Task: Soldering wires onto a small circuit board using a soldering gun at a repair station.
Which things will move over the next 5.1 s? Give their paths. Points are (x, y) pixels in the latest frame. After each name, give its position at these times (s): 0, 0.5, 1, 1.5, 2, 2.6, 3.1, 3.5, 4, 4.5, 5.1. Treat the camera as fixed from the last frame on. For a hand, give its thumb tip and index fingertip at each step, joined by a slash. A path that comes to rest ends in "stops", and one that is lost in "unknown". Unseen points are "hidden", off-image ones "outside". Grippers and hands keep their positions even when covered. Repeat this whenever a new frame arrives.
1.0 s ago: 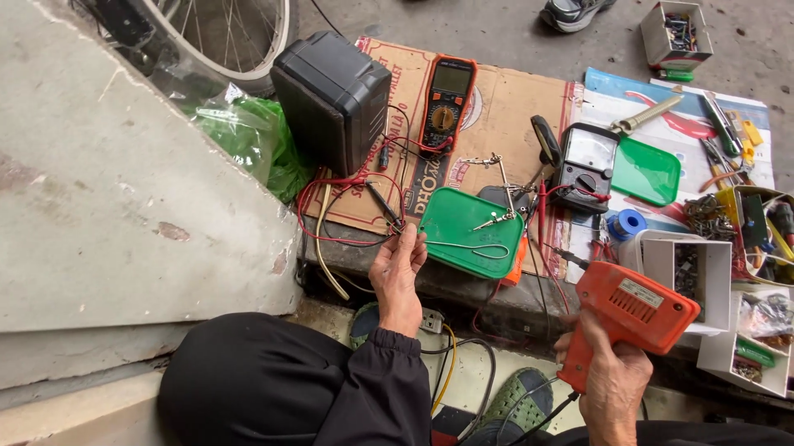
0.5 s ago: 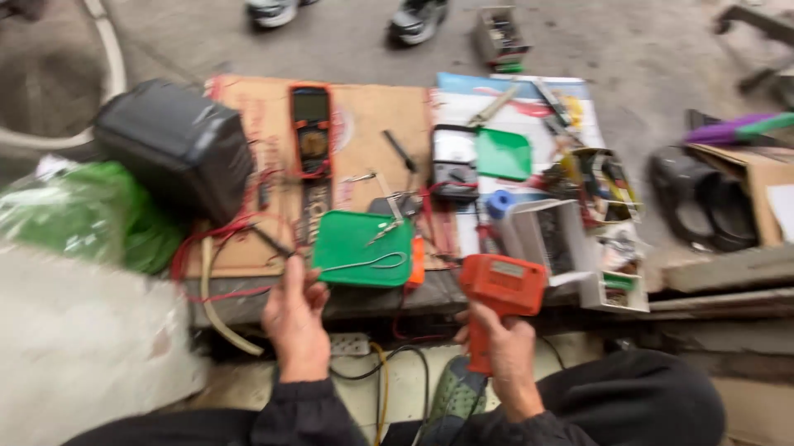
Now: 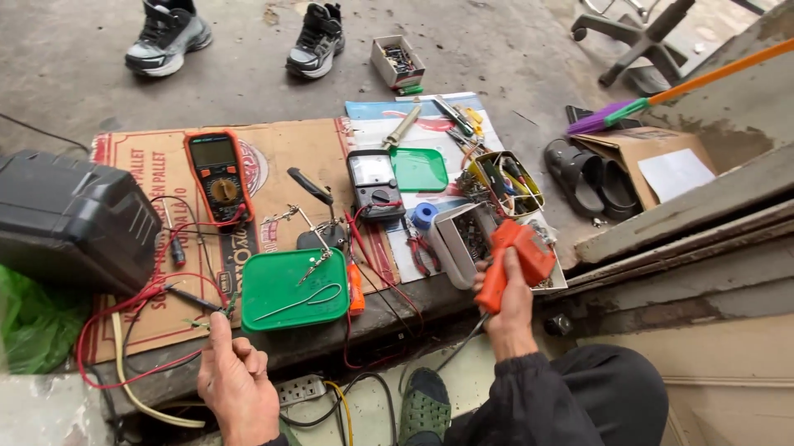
orange soldering gun: (516, 259) (555, 263) (495, 298) stops
small green circuit board: (215, 320) (276, 301) (288, 329) (269, 350) (266, 361) (249, 367) (216, 374) (211, 376) (206, 373) (214, 370) (228, 368)
metal tweezers: (301, 302) (301, 302) (301, 302) (301, 302) (301, 302) (301, 302) (301, 302) (289, 325) (265, 368) (269, 372) (292, 377)
left hand: (217, 317)/(227, 333) (266, 309)/(275, 312) (293, 337)/(297, 332) (262, 362)/(268, 356) (255, 376)/(255, 372) (248, 372)/(252, 369) (219, 379)/(225, 381) (216, 381)/(219, 383) (209, 381)/(217, 377) (218, 377)/(225, 376) (232, 370)/(234, 363)
right hand: (510, 250)/(489, 254) (533, 271)/(531, 256) (338, 330)/(331, 316) (296, 344)/(292, 337) (286, 357)/(279, 351) (282, 363)/(268, 355) (282, 323)/(282, 307) (293, 310)/(295, 315) (279, 374)/(270, 379) (277, 374)/(266, 381) (282, 366)/(273, 373)

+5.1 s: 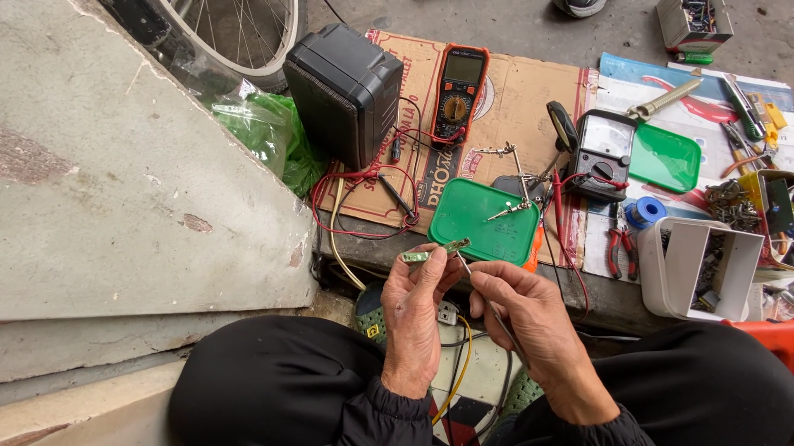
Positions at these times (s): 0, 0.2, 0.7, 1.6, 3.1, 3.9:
small green circuit board: (433, 253) (433, 256) (444, 253) (436, 231) (435, 226) (434, 224)
metal tweezers: (480, 289) (484, 293) (491, 272) (471, 230) stops
left hand: (437, 256)/(437, 252) (442, 257)/(441, 252) (453, 253)/(448, 248) (441, 232)/(442, 229) (442, 227)/(438, 222) (436, 229)/(435, 224)
right hand: (476, 275)/(463, 277) (478, 275)/(465, 277) (491, 284)/(488, 264) (480, 233)/(473, 235) (476, 237)/(464, 233) (467, 235)/(468, 237)

